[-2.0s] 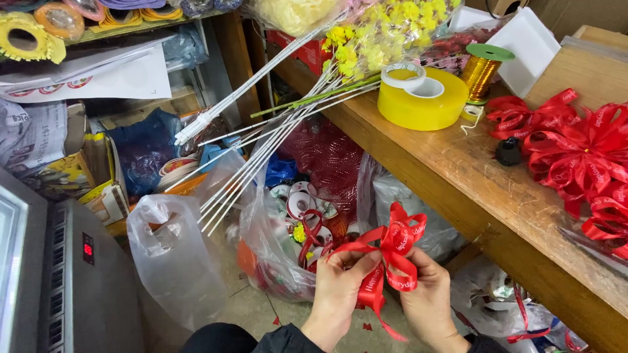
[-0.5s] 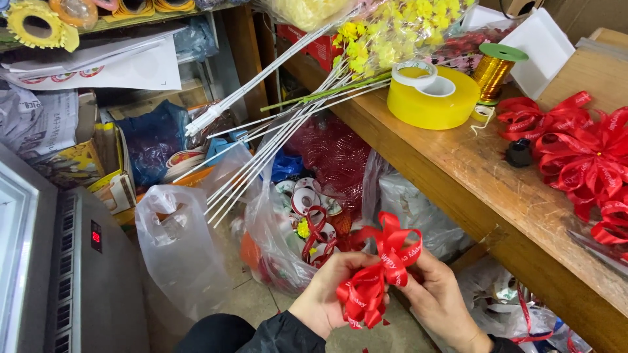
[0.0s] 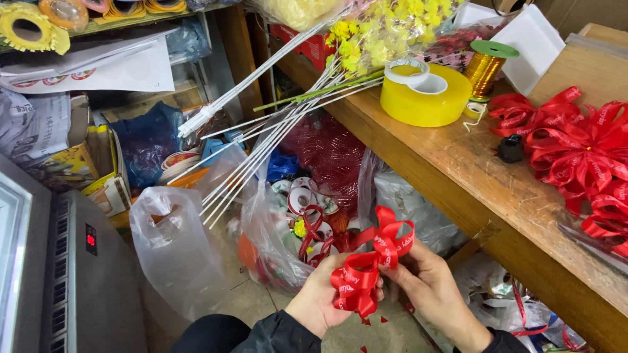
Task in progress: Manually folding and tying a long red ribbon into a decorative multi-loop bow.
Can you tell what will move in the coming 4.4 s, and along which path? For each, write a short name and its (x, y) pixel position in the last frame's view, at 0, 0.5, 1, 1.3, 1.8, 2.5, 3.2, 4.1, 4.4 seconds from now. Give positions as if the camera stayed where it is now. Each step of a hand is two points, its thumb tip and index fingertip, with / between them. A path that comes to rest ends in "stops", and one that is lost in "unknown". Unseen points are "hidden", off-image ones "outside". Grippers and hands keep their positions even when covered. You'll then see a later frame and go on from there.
red ribbon bow: (373, 261) (373, 261) (388, 255) (376, 267) (367, 265) (359, 256) (353, 251) stops
left hand: (362, 251)/(379, 256) (360, 261)/(366, 260) (375, 265)/(378, 263) (393, 270)/(392, 267) (384, 257)/(378, 268) (371, 242)/(374, 245) (363, 235)/(375, 235) (358, 232)/(366, 226) (369, 238)/(368, 238)
right hand: (382, 263)/(374, 254) (382, 266)/(373, 259) (388, 260)/(388, 266) (384, 269)/(381, 270) (389, 272)/(389, 272) (386, 257)/(381, 247) (402, 249)/(397, 244) (396, 261)/(387, 250) (391, 269)/(376, 270)

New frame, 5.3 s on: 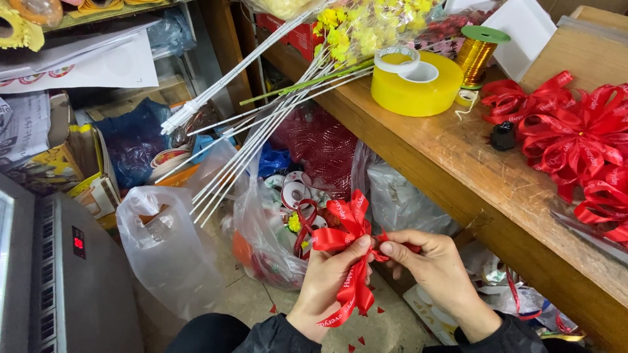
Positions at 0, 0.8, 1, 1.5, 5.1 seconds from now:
red ribbon bow: (353, 247) (354, 249) (352, 249) (353, 250) outside
left hand: (367, 238)/(371, 245) (367, 239)/(369, 242) (365, 237)/(368, 239) (368, 243)/(370, 245) outside
right hand: (384, 248)/(380, 247) (380, 247)/(382, 245) (376, 259)/(373, 248) (374, 257)/(371, 263) outside

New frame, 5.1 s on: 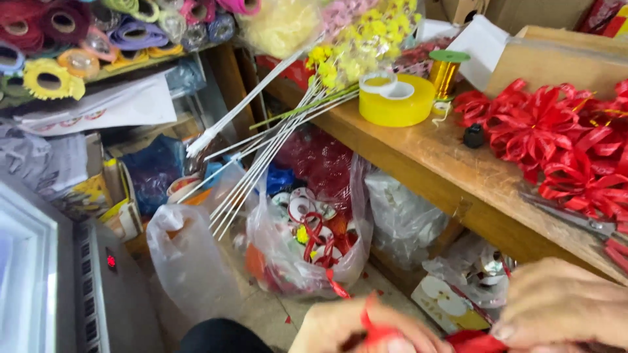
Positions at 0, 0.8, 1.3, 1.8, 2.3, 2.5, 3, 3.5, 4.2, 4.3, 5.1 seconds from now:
red ribbon bow: (432, 339) outside (362, 314) (375, 270) (392, 196) (405, 177) (387, 201) (378, 199) (387, 214) (388, 214) (384, 200)
left hand: (409, 341)/outside (353, 327)/(374, 342) (349, 304)/(348, 296) (352, 259)/(360, 262) (368, 179)/(377, 182) (382, 221)/(380, 211) (392, 210)/(382, 207) (363, 189)/(363, 213) (378, 202)/(379, 200) (376, 209)/(381, 202) (373, 196)/(371, 193)
right hand: (528, 352)/(500, 336) (434, 317)/(431, 297) (490, 297)/(463, 267) (406, 258)/(382, 275) (401, 192)/(408, 183) (418, 173)/(425, 176) (398, 194)/(402, 202) (391, 213)/(387, 209) (398, 208)/(394, 201) (404, 205)/(401, 190) (400, 218)/(391, 199)

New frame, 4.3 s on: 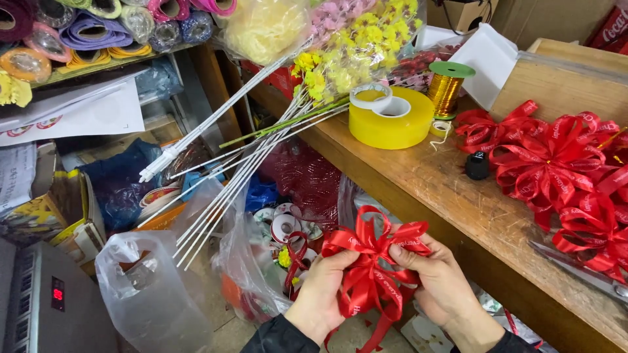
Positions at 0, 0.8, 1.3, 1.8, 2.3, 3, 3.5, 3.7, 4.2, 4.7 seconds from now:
red ribbon bow: (374, 259) (369, 243) (363, 235) (380, 246) (407, 233) (397, 249) (355, 297) (324, 296) (315, 273) (280, 285)
red-handled scissors: (591, 273) (591, 273) (591, 273) (591, 273) (591, 273) (591, 273) (591, 273) (591, 273) outside (441, 296)
left hand: (360, 252)/(367, 243) (356, 238)/(355, 232) (353, 238)/(349, 235) (377, 249)/(377, 256) (353, 240)/(348, 235) (404, 300)/(388, 276) (340, 273)/(348, 243) (317, 250)/(323, 225) (306, 256)/(309, 228) (283, 269)/(279, 226)
right hand: (392, 249)/(390, 229) (387, 266)/(378, 241) (395, 251)/(394, 234) (404, 243)/(397, 245) (434, 224)/(437, 219) (431, 217)/(410, 212) (504, 265)/(500, 245) outside outside (450, 326)/(445, 325)

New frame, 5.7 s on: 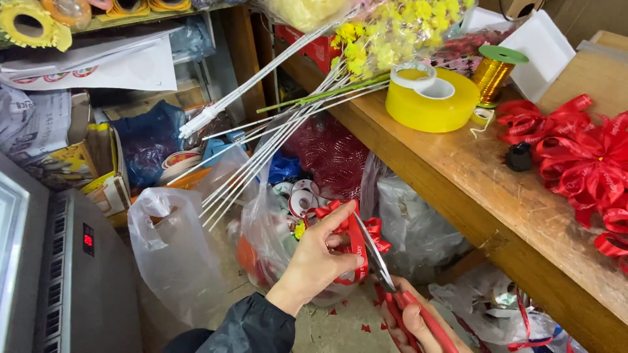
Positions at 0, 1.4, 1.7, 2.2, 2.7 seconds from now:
red ribbon bow: (353, 233) (340, 238) (310, 211) (330, 222) (328, 223)
red-handled scissors: (389, 284) (391, 295) (386, 297) (385, 276) (392, 271)
left hand: (363, 260)/(355, 202) (350, 250)/(337, 195) (342, 236)/(323, 181) (368, 251)/(342, 190) (377, 256)/(350, 196)
right hand: (408, 298)/(369, 291) (428, 300)/(379, 289) (426, 298)/(372, 292) (411, 283)/(392, 280) (414, 272)/(395, 276)

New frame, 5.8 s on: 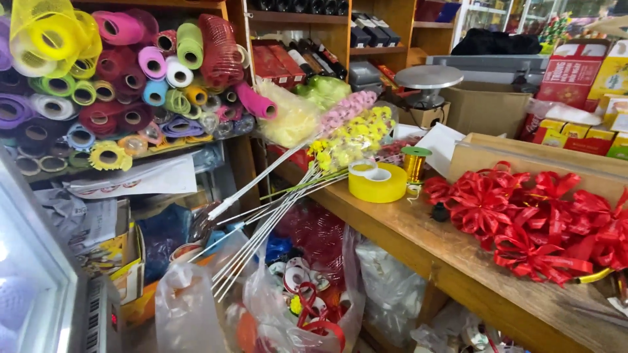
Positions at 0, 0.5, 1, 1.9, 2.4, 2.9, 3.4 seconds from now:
long red ribbon strip: (314, 312) (314, 312) (314, 312) (322, 330) (316, 283) (337, 233) (341, 236)

